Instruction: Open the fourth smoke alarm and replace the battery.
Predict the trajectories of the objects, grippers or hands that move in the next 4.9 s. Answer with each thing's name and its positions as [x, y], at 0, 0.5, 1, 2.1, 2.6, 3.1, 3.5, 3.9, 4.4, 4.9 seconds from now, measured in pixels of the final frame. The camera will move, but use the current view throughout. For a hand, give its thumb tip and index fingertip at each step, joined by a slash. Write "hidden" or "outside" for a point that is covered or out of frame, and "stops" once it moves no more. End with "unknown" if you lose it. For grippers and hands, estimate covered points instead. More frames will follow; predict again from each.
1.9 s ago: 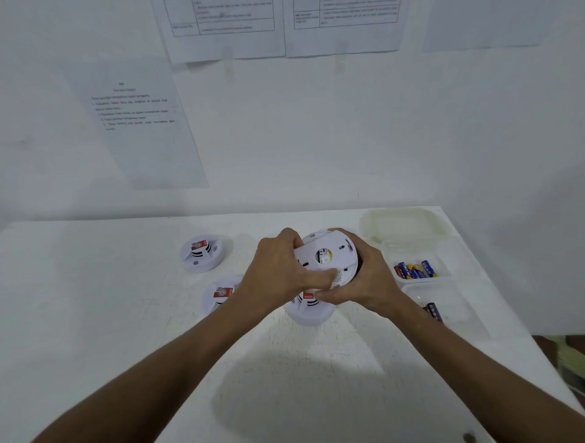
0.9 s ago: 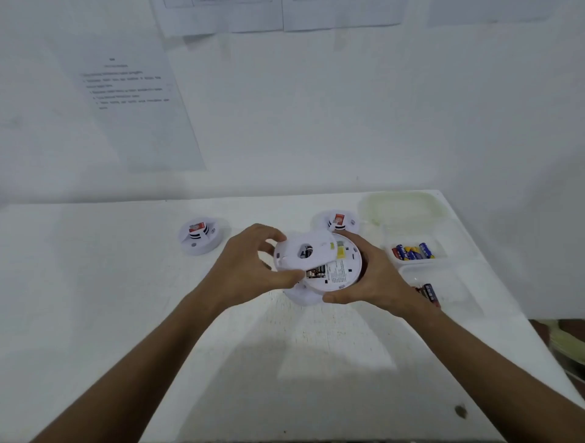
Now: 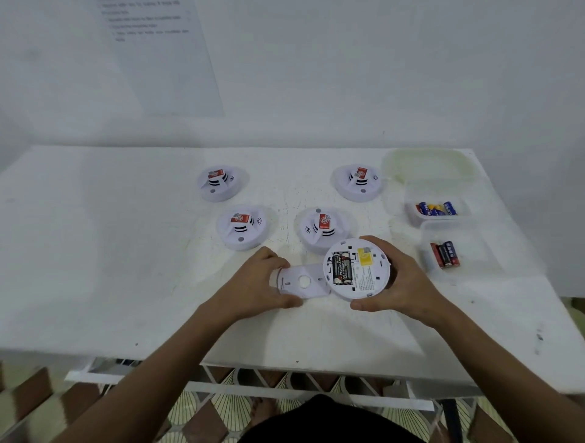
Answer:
white round smoke alarm: [356, 269] [384, 236] [449, 227] [484, 213] [504, 195] [558, 184] [566, 192] [558, 197] [546, 201] [539, 200]
white mounting plate: [303, 282] [324, 283] stops
black and silver AA battery: [337, 269] [367, 233] [439, 223] [477, 205] [502, 187] [495, 161] [456, 201] hidden hidden hidden
black AA battery: [347, 269] [371, 235] [435, 226] [470, 211] [490, 192] [546, 183] [552, 190] [545, 195] [535, 198] [528, 198]
left hand: [302, 302]/[292, 271] [362, 240]/[365, 213] [434, 242]/[435, 205] [465, 222]/[465, 212] [493, 196]/[497, 188] [479, 161]/[475, 152] [454, 193]/[447, 191] [467, 191]/[462, 187] [528, 206]/[538, 179] [522, 203]/[529, 178]
right hand: [354, 308]/[354, 245] [379, 277]/[381, 210] [443, 266]/[446, 198] [471, 247]/[477, 189] [489, 230]/[501, 172] [540, 221]/[561, 166] [548, 228]/[566, 173] [548, 232]/[556, 177] [531, 236]/[548, 174] [522, 235]/[545, 172]

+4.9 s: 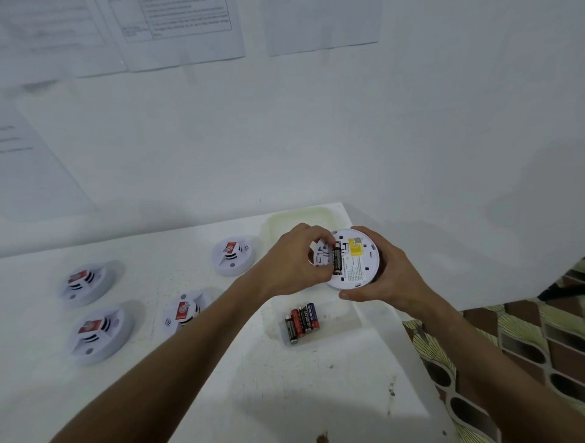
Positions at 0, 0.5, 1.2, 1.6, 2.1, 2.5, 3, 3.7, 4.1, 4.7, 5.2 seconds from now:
white round smoke alarm: [347, 258] [343, 262] [342, 255] [345, 247] [355, 242] [367, 244] [378, 269] [384, 308] [391, 315] [392, 306] [361, 300]
black AA battery: [337, 258] [332, 261] [331, 256] [332, 242] [343, 235] [349, 232] [318, 269] [323, 266] stops
blue and red AA battery: [313, 316] [313, 316] [313, 316] [313, 316] [313, 316] [313, 316] [313, 316] [313, 316] [316, 312] [325, 292] [336, 299]
left hand: [333, 265]/[336, 240] [333, 273]/[331, 244] [331, 267]/[332, 242] [334, 256]/[327, 241] [344, 242]/[341, 214] [345, 225]/[343, 217] [324, 259]/[316, 261] [319, 322]/[314, 294] [319, 323]/[311, 303] [335, 311]/[326, 281] [343, 313]/[344, 292]
right hand: [342, 294]/[345, 233] [337, 299]/[339, 237] [335, 289]/[338, 232] [336, 280]/[339, 226] [348, 273]/[350, 221] [362, 275]/[364, 225] [377, 305]/[376, 249] [382, 350]/[381, 282] [387, 357]/[388, 290] [389, 347]/[389, 282] [353, 339]/[353, 273]

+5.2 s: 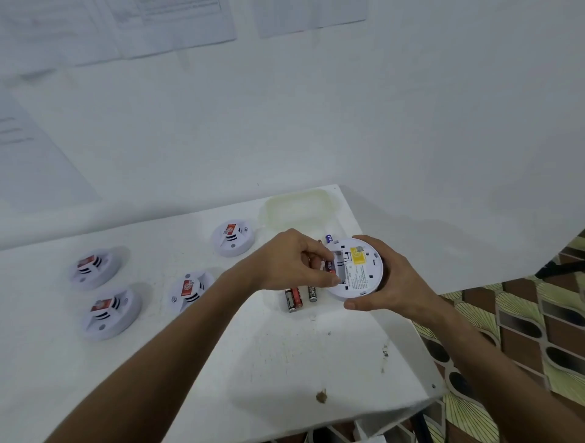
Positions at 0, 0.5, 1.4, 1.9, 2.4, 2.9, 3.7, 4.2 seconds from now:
white round smoke alarm: [354, 268] [341, 261] [375, 268] [390, 274] [368, 269] [301, 263] [200, 300] [202, 312]
blue and red AA battery: [330, 268] [320, 261] [355, 267] [371, 272] [347, 273] [279, 265] [177, 310] [178, 323]
black AA battery with red lettering: [312, 293] [312, 293] [312, 293] [322, 276] [351, 249] [288, 264] [187, 306] [188, 318]
left hand: [337, 279]/[337, 262] [327, 276]/[328, 248] [315, 280]/[309, 267] [326, 281]/[327, 266] [356, 246]/[352, 232] [294, 276]/[284, 237] [162, 338]/[161, 297] [163, 381]/[154, 340]
right hand: [347, 304]/[346, 244] [339, 299]/[337, 242] [370, 304]/[371, 247] [386, 311]/[386, 253] [361, 301]/[361, 242] [302, 302]/[294, 243] [210, 343]/[194, 279] [211, 355]/[195, 289]

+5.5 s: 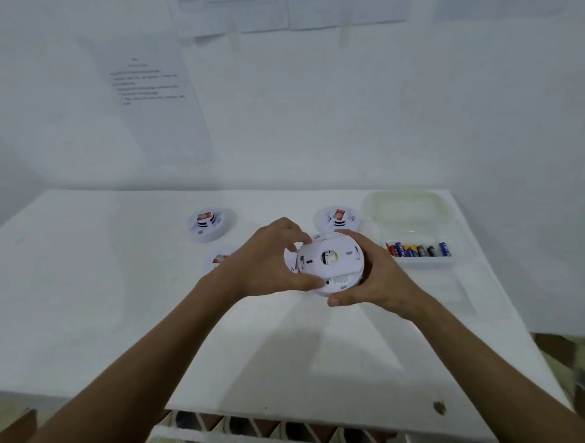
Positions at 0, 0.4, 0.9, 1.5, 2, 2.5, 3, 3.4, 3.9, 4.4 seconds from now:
white round smoke alarm: [333, 263] [329, 256] [333, 251] [331, 253] [330, 256] [330, 246] [317, 239] [315, 242] [312, 245] [305, 250]
white mounting plate: [329, 258] [326, 252] [331, 248] [328, 250] [328, 253] [329, 243] [315, 242] hidden hidden hidden
left hand: [323, 282]/[315, 244] [325, 269]/[317, 233] [324, 263]/[320, 223] [321, 268]/[320, 225] [317, 274]/[319, 235] [306, 266]/[308, 222] [299, 235]/[307, 221] [305, 256]/[298, 230] [301, 270]/[296, 217] [309, 269]/[298, 225]
right hand: [332, 303]/[328, 240] [325, 294]/[328, 233] [330, 288]/[334, 229] [329, 288]/[333, 230] [329, 290]/[330, 231] [332, 278]/[330, 219] [333, 245]/[332, 210] [326, 249]/[333, 211] [319, 276]/[320, 220] [309, 282]/[313, 226]

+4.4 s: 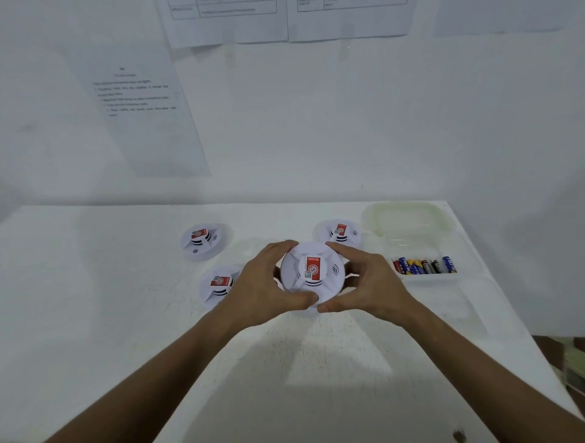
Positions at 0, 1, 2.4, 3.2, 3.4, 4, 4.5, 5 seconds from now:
white round smoke alarm: [313, 273] [298, 267] [255, 249] [256, 236] [256, 230] [260, 223] [262, 225] [266, 230]
left hand: [319, 295]/[304, 246] [305, 286]/[288, 239] [248, 277]/[256, 229] [247, 260]/[251, 217] [247, 253]/[250, 214] [251, 245]/[257, 212] [253, 247]/[261, 216] [257, 252]/[264, 223]
right hand: [318, 307]/[320, 246] [305, 297]/[303, 242] [267, 278]/[267, 225] [266, 264]/[272, 214] [266, 257]/[273, 209] [267, 247]/[273, 207] [271, 249]/[275, 213] [272, 252]/[277, 226]

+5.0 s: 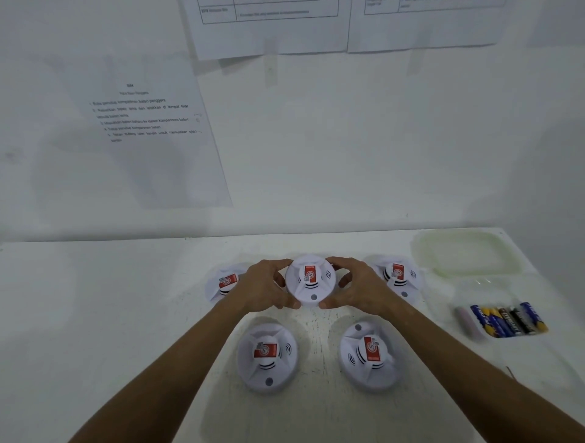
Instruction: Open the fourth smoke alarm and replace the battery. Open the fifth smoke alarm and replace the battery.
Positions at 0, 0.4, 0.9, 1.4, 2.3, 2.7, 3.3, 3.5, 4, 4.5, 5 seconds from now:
white round smoke alarm: [310, 279] [310, 280] [327, 290] stops
white round smoke alarm: [399, 278] [399, 278] [401, 279] [403, 280] [433, 268] [464, 307] [479, 325] [475, 329] [451, 306] [460, 313] [449, 319]
left hand: [300, 306]/[302, 266] [299, 308]/[300, 270] [331, 292]/[320, 248] [398, 301]/[383, 263] [417, 304]/[420, 247] [455, 341]/[444, 262] [453, 368]/[443, 286] [451, 372]/[450, 296] [447, 353]/[419, 273] [439, 353]/[411, 301] [427, 365]/[416, 267]
right hand: [317, 305]/[318, 269] [320, 307]/[318, 275] [353, 300]/[357, 255] [419, 303]/[413, 248] [446, 308]/[435, 231] [464, 353]/[454, 253] [487, 380]/[472, 287] [487, 389]/[467, 292] [470, 351]/[468, 283] [473, 361]/[461, 271] [479, 348]/[453, 275]

